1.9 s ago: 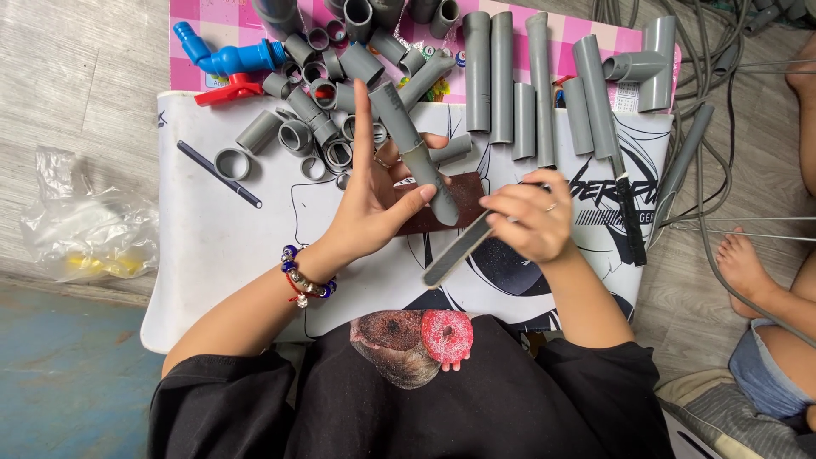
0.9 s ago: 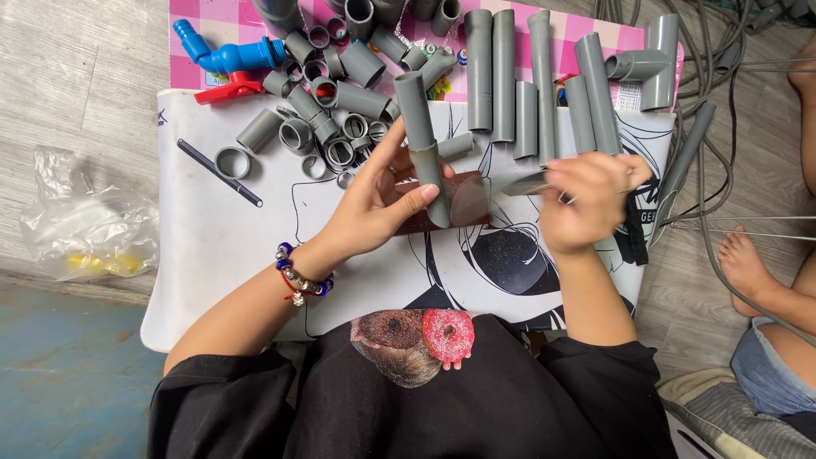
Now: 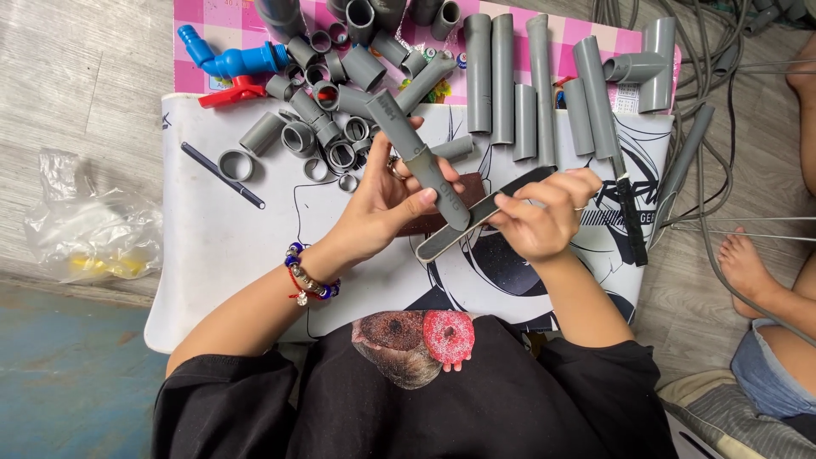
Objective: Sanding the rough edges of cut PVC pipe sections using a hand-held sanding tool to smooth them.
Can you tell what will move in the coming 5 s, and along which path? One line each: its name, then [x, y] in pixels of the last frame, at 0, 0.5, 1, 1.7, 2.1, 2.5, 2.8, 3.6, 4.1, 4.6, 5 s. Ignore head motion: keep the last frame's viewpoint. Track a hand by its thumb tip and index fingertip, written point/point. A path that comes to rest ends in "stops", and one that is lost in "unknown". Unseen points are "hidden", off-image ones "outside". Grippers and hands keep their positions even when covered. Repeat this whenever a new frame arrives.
grey PVC pipe with tapered tip: [418, 158] [425, 165] [416, 162] [416, 160] [421, 167] [412, 170] [412, 170] [416, 173] [415, 178] stops
black flat sanding file: [486, 210] [457, 224] [483, 204] [474, 213] [468, 220] [482, 210] [480, 209] [469, 223] [493, 205] [468, 225] [466, 226]
left hand: [432, 188]/[415, 115] [437, 191]/[424, 122] [430, 189]/[414, 121] [433, 190]/[411, 132] [443, 195]/[418, 145] [443, 197]/[416, 153] [439, 196]/[413, 154] [437, 196]/[419, 148] [432, 198]/[416, 157] stops
right hand: [488, 211]/[498, 196] [453, 211]/[471, 207] [484, 208]/[495, 186] [474, 218]/[485, 202] [469, 222]/[481, 207] [483, 215]/[494, 198] [478, 210]/[492, 198] [469, 221]/[477, 205] [490, 209]/[502, 190] [460, 230]/[476, 213] [467, 229]/[476, 214]

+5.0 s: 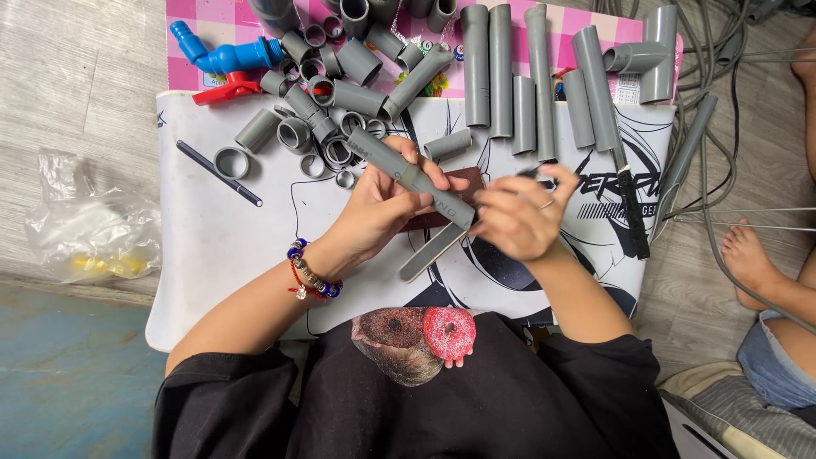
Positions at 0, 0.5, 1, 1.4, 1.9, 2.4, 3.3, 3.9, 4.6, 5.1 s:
grey PVC pipe with tapered tip: [411, 176] [410, 174] [412, 173] [409, 173] [417, 179] [409, 172] [393, 150] [391, 148] [403, 140] [409, 142]
black flat sanding file: [465, 223] [475, 214] [470, 224] [484, 207] [459, 232] [493, 202] [472, 224] [461, 219] [460, 222] [455, 224]
left hand: [428, 195]/[412, 157] [428, 194]/[409, 154] [428, 191]/[409, 152] [426, 192]/[408, 153] [436, 198]/[418, 158] [424, 188]/[407, 151] [402, 150]/[392, 105] [426, 179]/[384, 99] [426, 192]/[437, 150] [413, 186]/[427, 135]
right hand: [466, 226]/[475, 211] [475, 217]/[493, 200] [467, 223]/[485, 207] [488, 213]/[510, 192] [455, 241]/[477, 227] [495, 205]/[519, 190] [467, 231]/[482, 218] [460, 225]/[462, 213] stops

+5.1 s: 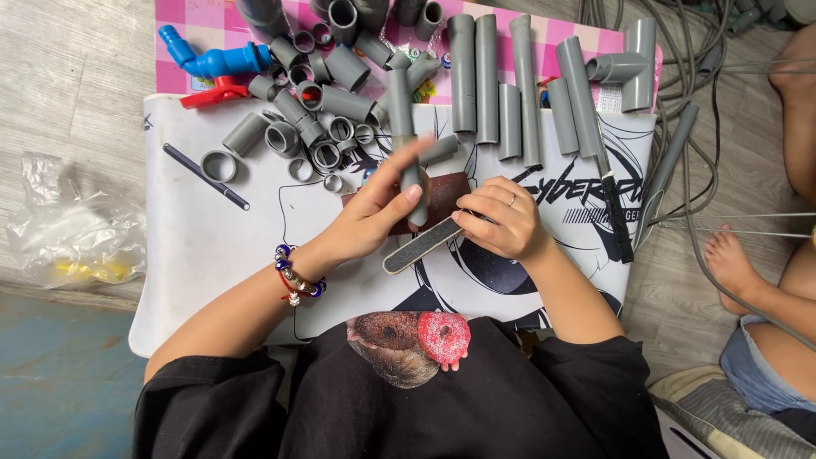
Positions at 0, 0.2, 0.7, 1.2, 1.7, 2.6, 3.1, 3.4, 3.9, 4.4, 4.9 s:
grey PVC pipe with tapered tip: [407, 147] [402, 154] [416, 160] [405, 155] [399, 166] [398, 182] [403, 186] [402, 183] [403, 187] [403, 184] [400, 180]
black flat sanding file: [451, 227] [471, 211] [453, 231] [596, 178] [464, 226] [459, 227] [440, 253] [439, 257] [472, 218] [443, 250] [463, 226]
left hand: [411, 189]/[424, 140] [425, 200]/[396, 108] [436, 218]/[427, 130] [426, 209]/[403, 112] [437, 221]/[428, 185] [441, 232]/[430, 205] [442, 235]/[430, 210] [444, 231]/[442, 211] [440, 233]/[449, 223] [442, 232]/[449, 219] [437, 228]/[445, 216]
right hand: [455, 227]/[452, 216] [474, 202]/[475, 198] [452, 222]/[457, 219] [584, 171]/[591, 167] [464, 215]/[474, 202] [466, 199]/[475, 208] [441, 236]/[458, 232] [445, 240]/[457, 234] [475, 211]/[489, 190] [447, 231]/[468, 220] [468, 211]/[485, 196]

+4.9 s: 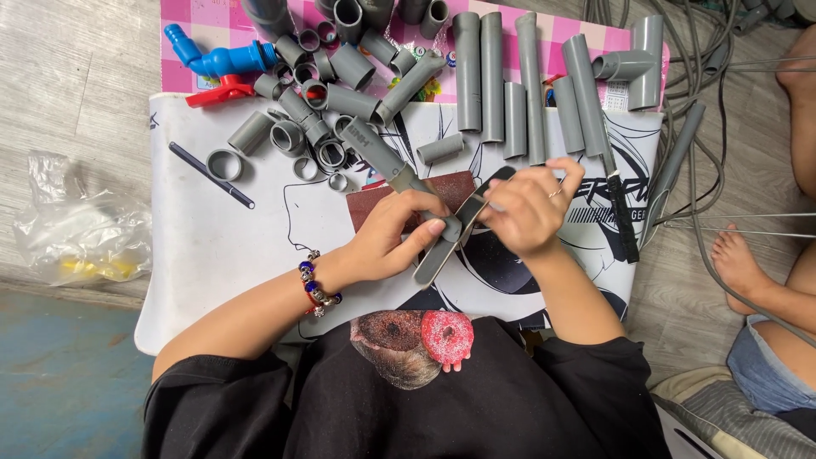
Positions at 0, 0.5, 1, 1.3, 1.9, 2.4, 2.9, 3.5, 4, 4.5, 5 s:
black flat sanding file: [464, 223] [450, 241] [453, 241] [449, 236] [447, 240] [448, 239] [450, 232] [467, 229] [449, 241] [455, 227] [453, 226]
right hand: [469, 208]/[487, 193] [455, 214]/[473, 209] [462, 213]/[479, 209] [461, 214]/[474, 210] [456, 205]/[472, 209] [456, 220]/[471, 216] [464, 193]/[462, 199] [468, 205]/[471, 198] [466, 214]/[469, 207] [469, 215]/[470, 197] [460, 217]/[466, 199]

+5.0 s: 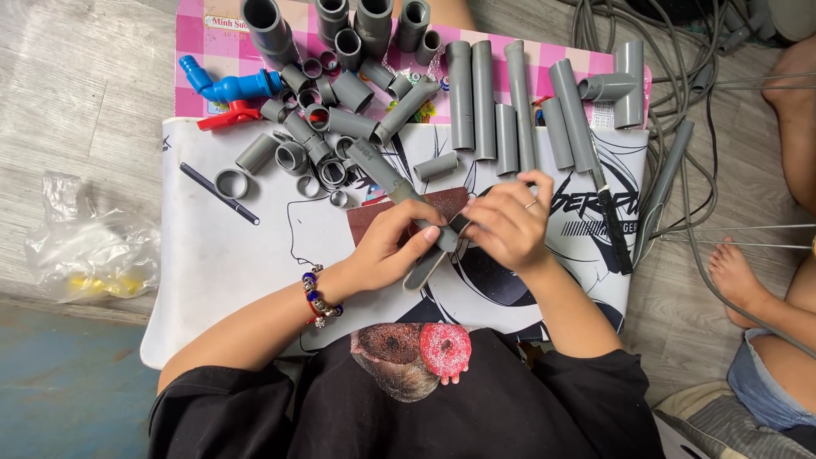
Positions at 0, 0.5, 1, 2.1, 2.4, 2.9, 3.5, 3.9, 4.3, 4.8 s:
grey PVC pipe with tapered tip: [400, 191] [403, 192] [402, 191] [387, 178] [395, 179] [412, 190] [417, 192] [392, 171] [402, 190] [404, 193]
black flat sanding file: [450, 237] [443, 252] [458, 230] [484, 208] [499, 201] [467, 250] [488, 237] [545, 205] [480, 226] [462, 241]
left hand: [433, 231]/[443, 221] [438, 231]/[447, 221] [437, 229]/[447, 219] [442, 252]/[414, 221] [447, 260]/[421, 221] [433, 243]/[448, 214] [433, 248]/[455, 224] [425, 229]/[438, 190] [428, 231]/[453, 214] [437, 228]/[450, 221]
right hand: [455, 229]/[462, 212] [446, 248]/[459, 231] [461, 224]/[480, 202] [470, 209]/[483, 203] [485, 199]/[491, 193] [444, 268]/[464, 235] [462, 233]/[481, 219] [529, 207]/[524, 196] [469, 211]/[466, 215] [445, 240]/[460, 235]

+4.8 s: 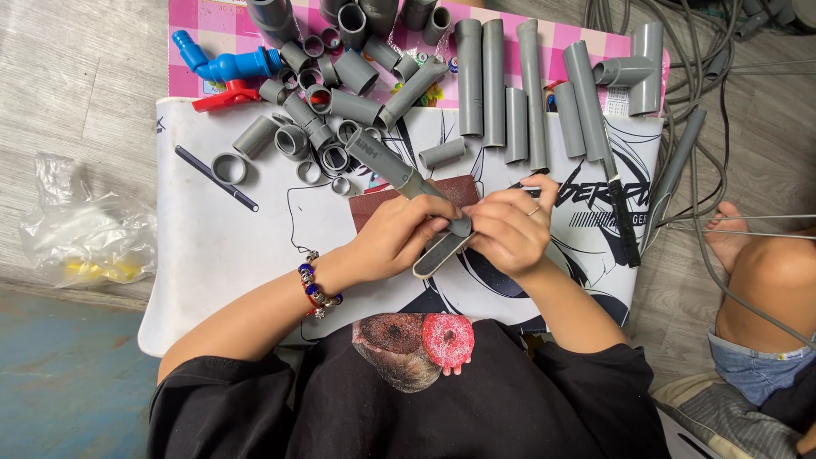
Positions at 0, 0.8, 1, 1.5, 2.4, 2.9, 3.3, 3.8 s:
grey PVC pipe with tapered tip: [409, 182] [403, 183] [409, 187] [415, 188] [417, 164] [412, 146] [392, 129] [413, 191]
black flat sanding file: [468, 232] [474, 220] [468, 228] [480, 218] [478, 204] [487, 210] [654, 172] [467, 260]
left hand: [443, 219]/[456, 212] [441, 218]/[451, 210] [442, 221]/[454, 215] [448, 227]/[463, 221] [453, 232]/[438, 194] [431, 195]/[428, 172] [417, 184]/[387, 110] [439, 214]/[437, 188]
right hand: [451, 231]/[466, 226] [459, 203]/[473, 206] [460, 200]/[470, 214] [461, 225]/[470, 208] [472, 217]/[480, 181] [501, 192]/[492, 190] [648, 168]/[651, 162] [455, 268]/[463, 246]

